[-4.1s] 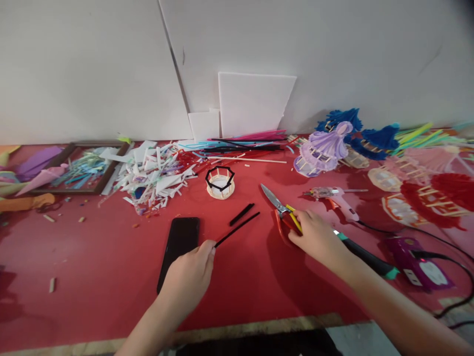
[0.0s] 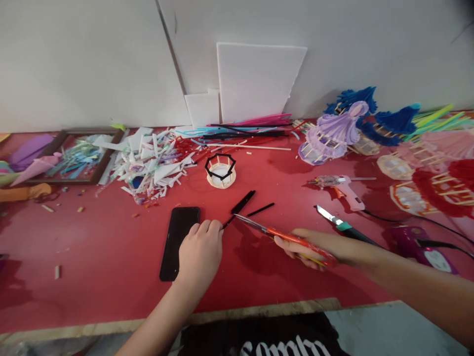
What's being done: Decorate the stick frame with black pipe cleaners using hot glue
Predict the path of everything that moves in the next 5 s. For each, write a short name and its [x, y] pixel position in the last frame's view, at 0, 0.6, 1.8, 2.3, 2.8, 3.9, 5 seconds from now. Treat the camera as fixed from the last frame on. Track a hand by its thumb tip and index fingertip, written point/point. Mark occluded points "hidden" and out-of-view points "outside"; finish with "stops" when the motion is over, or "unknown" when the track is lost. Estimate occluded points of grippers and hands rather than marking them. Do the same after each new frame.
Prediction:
red and yellow scissors: [283, 237] [278, 239] [307, 211] [260, 161] [265, 164] stops
round stick frame with black rim: [221, 170] [221, 170] [221, 170] [218, 171] [220, 197] [246, 220] [249, 222]
black pipe cleaner: [236, 213] [232, 216] [269, 156] stops
short black pipe cleaner piece: hidden hidden hidden hidden hidden [268, 252] [254, 223]
bunch of short black pipe cleaners: [241, 203] [241, 203] [241, 203] [241, 203] [244, 208] [267, 246] [271, 243]
left hand: [217, 229]/[218, 234] [216, 229]/[217, 235] [231, 165]/[234, 169] [224, 182]/[199, 157] [227, 210]/[202, 181] [240, 235]/[237, 205] [243, 235]/[240, 244]
right hand: [271, 241]/[291, 256] [267, 252]/[300, 260] [297, 217]/[307, 223] [264, 170]/[267, 163] [253, 210]/[240, 199] [278, 236]/[272, 237] [266, 212]/[265, 213]

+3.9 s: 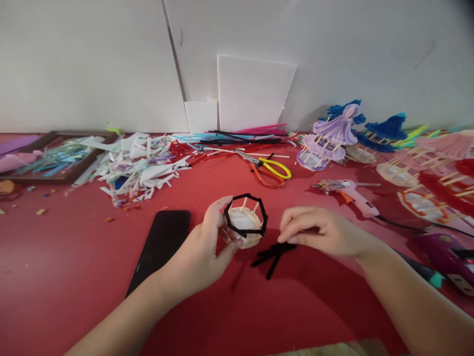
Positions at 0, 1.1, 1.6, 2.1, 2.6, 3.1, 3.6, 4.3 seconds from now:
round stick frame with black rim: [245, 221] [250, 222] [249, 223] [247, 228] [257, 223] [257, 225] stops
short black pipe cleaner piece: [274, 263] [256, 222] [250, 216] [249, 219] [257, 221] [257, 226] [257, 228] [254, 225]
left hand: [237, 240]/[234, 202] [242, 236]/[237, 251] [239, 232]/[236, 252] [231, 226]/[230, 241] [235, 225]/[231, 236] [236, 229]/[231, 239] [232, 234]/[228, 244] [233, 231]/[230, 239]
right hand: [286, 240]/[279, 242] [270, 208]/[269, 209] [260, 199]/[258, 199] [266, 211]/[267, 211] [277, 220]/[287, 208] [277, 223]/[281, 210] [276, 223]/[284, 212] [272, 221]/[274, 208]

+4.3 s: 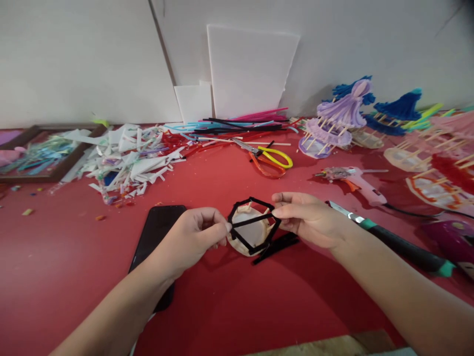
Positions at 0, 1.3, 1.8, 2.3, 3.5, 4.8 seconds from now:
pink hot glue gun: [353, 177] [352, 177] [366, 155] hidden [329, 201] hidden
right hand: [271, 215]/[273, 201] [358, 191]/[364, 193] [343, 178]/[349, 178] unknown

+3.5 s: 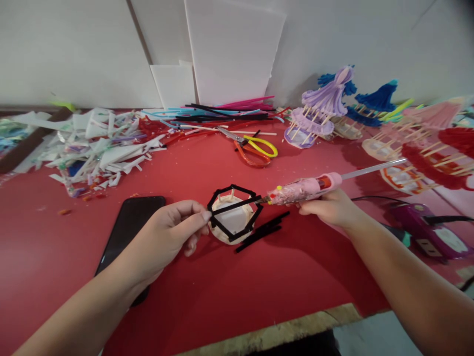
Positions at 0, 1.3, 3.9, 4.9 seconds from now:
pink hot glue gun: [308, 189] hidden [315, 189] [298, 172]

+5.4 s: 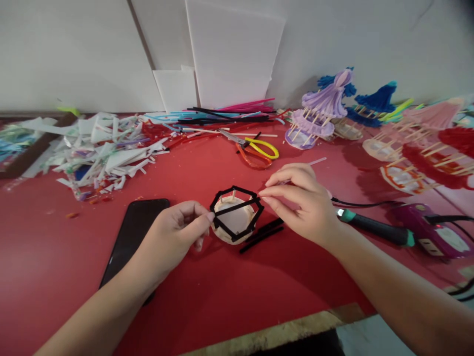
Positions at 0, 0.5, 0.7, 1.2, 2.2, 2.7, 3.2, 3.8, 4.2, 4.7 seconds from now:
left hand: [214, 214]/[206, 231] [214, 215]/[206, 232] [214, 215]/[206, 232] [216, 215]/[208, 231] [217, 217]/[210, 228] [217, 217]/[210, 229] [214, 218]/[210, 228] [214, 218]/[210, 228] [214, 218]/[210, 228] [205, 215]/[207, 189]
right hand: [267, 196]/[261, 197] [266, 197]/[261, 200] [267, 196]/[262, 200] [268, 194]/[261, 196] [267, 195]/[263, 196] [268, 195]/[263, 197] [268, 198]/[263, 198] [276, 201]/[265, 201] [279, 202]/[264, 201] [264, 236]/[262, 239]

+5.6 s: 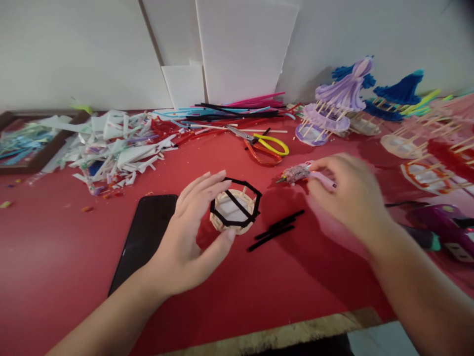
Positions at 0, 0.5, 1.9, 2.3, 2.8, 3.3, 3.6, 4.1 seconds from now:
pink hot glue gun: [309, 173] [315, 167] [317, 224] [318, 221] [318, 220] [318, 219] [318, 218] [322, 220]
left hand: [230, 230]/[232, 188] [228, 221]/[226, 218] [247, 246]/[239, 211] [247, 244]/[237, 210] [246, 245]/[238, 210] [248, 248]/[238, 214] [259, 275]/[250, 227] [258, 277]/[246, 224]
right hand: [312, 179]/[315, 171] [321, 183]/[329, 172] [300, 217]/[296, 212] [302, 216]/[300, 212] [299, 214]/[302, 213] [300, 213]/[304, 214] [302, 213]/[304, 214] [305, 214]/[303, 212]

